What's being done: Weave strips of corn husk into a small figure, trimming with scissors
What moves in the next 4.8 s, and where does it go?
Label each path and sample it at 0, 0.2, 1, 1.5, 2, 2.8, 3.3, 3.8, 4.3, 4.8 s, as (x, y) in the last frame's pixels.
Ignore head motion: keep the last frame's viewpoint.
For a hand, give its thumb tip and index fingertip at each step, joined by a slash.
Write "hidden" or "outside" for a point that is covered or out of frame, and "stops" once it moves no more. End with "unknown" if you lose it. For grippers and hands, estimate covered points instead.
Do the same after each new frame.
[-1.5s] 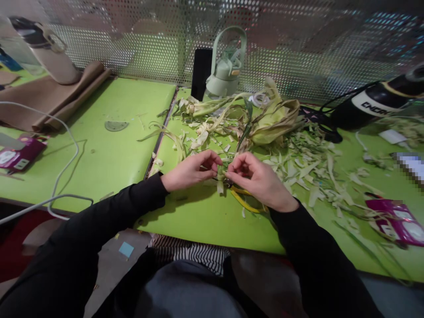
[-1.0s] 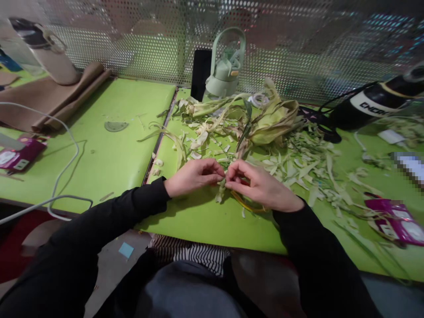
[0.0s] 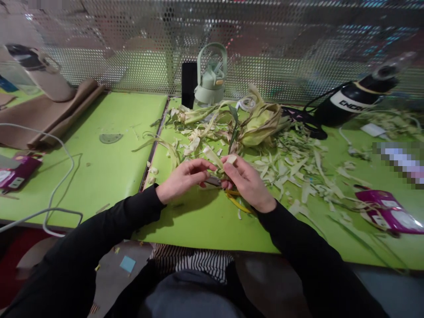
woven corn husk figure: (221, 170) (223, 173) (217, 174) (215, 168) (207, 164) (216, 188) (222, 195) (213, 170) (213, 174) (216, 179)
left hand: (211, 175)/(215, 172) (209, 180)/(220, 173) (220, 175)/(215, 183) (217, 167)/(212, 173) (212, 165)/(203, 170) (224, 192)/(222, 200) (227, 198)/(221, 207) (215, 168)/(215, 173) (221, 174)/(214, 183) (217, 172)/(216, 178)
right hand: (221, 163)/(219, 166) (222, 161)/(222, 167) (218, 169)/(220, 177) (215, 169)/(220, 181) (217, 191)/(237, 201) (212, 178)/(212, 182) (225, 163)/(220, 170) (214, 171)/(217, 179) (214, 169)/(215, 174) (223, 164)/(221, 168)

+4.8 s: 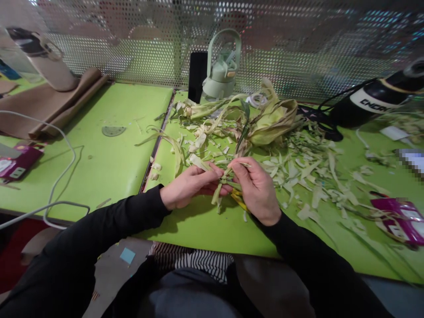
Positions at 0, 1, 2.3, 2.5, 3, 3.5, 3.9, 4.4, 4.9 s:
woven corn husk figure: (223, 179) (218, 170) (222, 179) (221, 177) (226, 195) (219, 176) (218, 175) (219, 174) (215, 173)
left hand: (224, 172)/(222, 177) (227, 176)/(218, 169) (225, 175)/(220, 186) (227, 177)/(221, 193) (237, 198)/(229, 204) (217, 166)/(223, 172) (226, 179)/(218, 173) (227, 177)/(221, 172) (212, 180)/(216, 176)
right hand: (232, 163)/(229, 168) (219, 180)/(229, 191) (235, 167)/(229, 168) (225, 170)/(218, 175) (226, 170)/(225, 181) (230, 163)/(229, 176) (221, 175)/(230, 189) (220, 186)/(235, 201) (239, 156)/(234, 156)

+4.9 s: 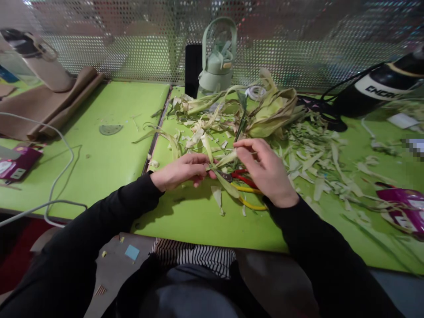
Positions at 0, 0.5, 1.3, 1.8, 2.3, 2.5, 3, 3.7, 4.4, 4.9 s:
woven corn husk figure: (213, 168) (221, 181) (220, 169) (220, 170) (218, 165) (214, 161) (212, 160) (222, 155) (214, 153) (213, 155)
left hand: (209, 174)/(213, 171) (229, 185)/(219, 193) (216, 161)/(224, 170) (226, 171)/(227, 180) (217, 159)/(223, 165) (210, 154)/(212, 158) (211, 150)/(209, 158) (216, 155)/(219, 155) (212, 149)/(213, 150) (215, 150)/(216, 149)
right hand: (236, 149)/(231, 150) (219, 163)/(223, 174) (233, 149)/(225, 160) (224, 161)/(224, 172) (224, 162)/(222, 162) (219, 162)/(219, 161) (213, 161)/(219, 163) (225, 152)/(225, 160) (232, 149)/(232, 147) (210, 173)/(206, 168)

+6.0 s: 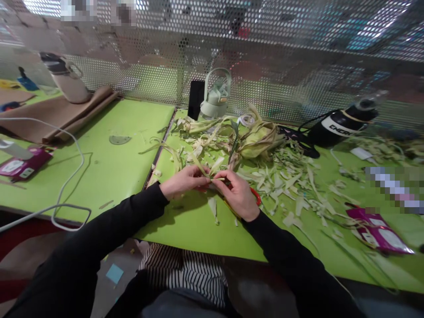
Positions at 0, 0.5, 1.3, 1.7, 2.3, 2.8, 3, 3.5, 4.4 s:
woven corn husk figure: (210, 177) (212, 177) (210, 171) (215, 184) (217, 181) (215, 180) (218, 177) (220, 182) (213, 185)
left hand: (213, 181)/(210, 175) (213, 179)/(211, 173) (208, 168)/(205, 167) (217, 189)/(213, 190) (217, 181)/(215, 183) (220, 191)/(212, 185) (220, 179)/(214, 184) (217, 179)/(211, 187) (213, 185)/(212, 187)
right hand: (214, 179)/(215, 180) (213, 184)/(211, 183) (218, 181)/(214, 181) (220, 178)/(217, 178) (220, 181)/(225, 169) (216, 180)/(218, 175) (217, 179)/(222, 168) (223, 174)/(222, 167) (229, 179)/(227, 180)

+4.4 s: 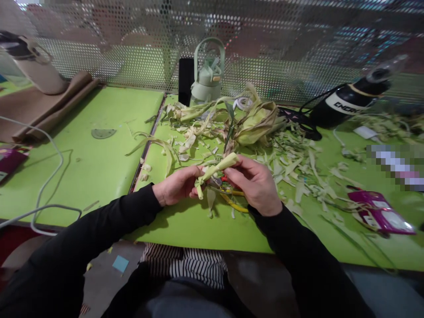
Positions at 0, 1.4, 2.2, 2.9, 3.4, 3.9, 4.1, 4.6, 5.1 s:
woven corn husk figure: (206, 177) (213, 170) (214, 169) (210, 166) (211, 173) (210, 178) stops
left hand: (206, 177)/(206, 178) (208, 174)/(204, 176) (202, 172)/(195, 177) (199, 167)/(195, 171) (208, 172)/(204, 178) (210, 169)/(209, 174) (210, 176)/(210, 176) (205, 186)/(211, 179) (210, 179)/(213, 177)
right hand: (223, 169)/(222, 170) (226, 162)/(223, 159) (225, 168)/(224, 168) (246, 153)/(244, 156) (231, 158)/(226, 157) (213, 176)/(213, 175) (214, 176)/(215, 179) (214, 182)/(210, 185) (217, 176)/(213, 179)

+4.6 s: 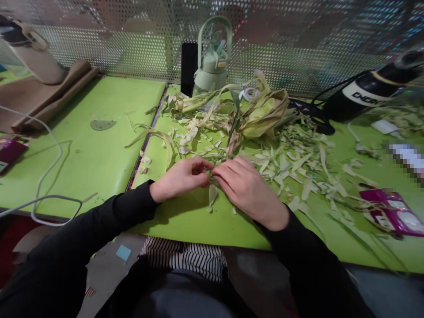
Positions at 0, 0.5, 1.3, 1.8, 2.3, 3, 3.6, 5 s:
woven corn husk figure: (211, 173) (214, 174) (218, 179) (217, 170) (214, 174) (220, 175) (217, 173) (223, 174)
left hand: (207, 180)/(214, 173) (212, 174)/(216, 171) (215, 181)/(219, 177) (215, 173)/(214, 166) (214, 178)/(215, 173) (219, 176)/(218, 173) (218, 175)/(217, 171) (222, 174)/(221, 169)
right hand: (216, 177)/(212, 179) (219, 170)/(215, 173) (225, 174)/(225, 174) (223, 167)/(222, 167) (217, 170)/(219, 171) (223, 173)/(221, 174) (223, 170)/(224, 169) (226, 167)/(227, 169)

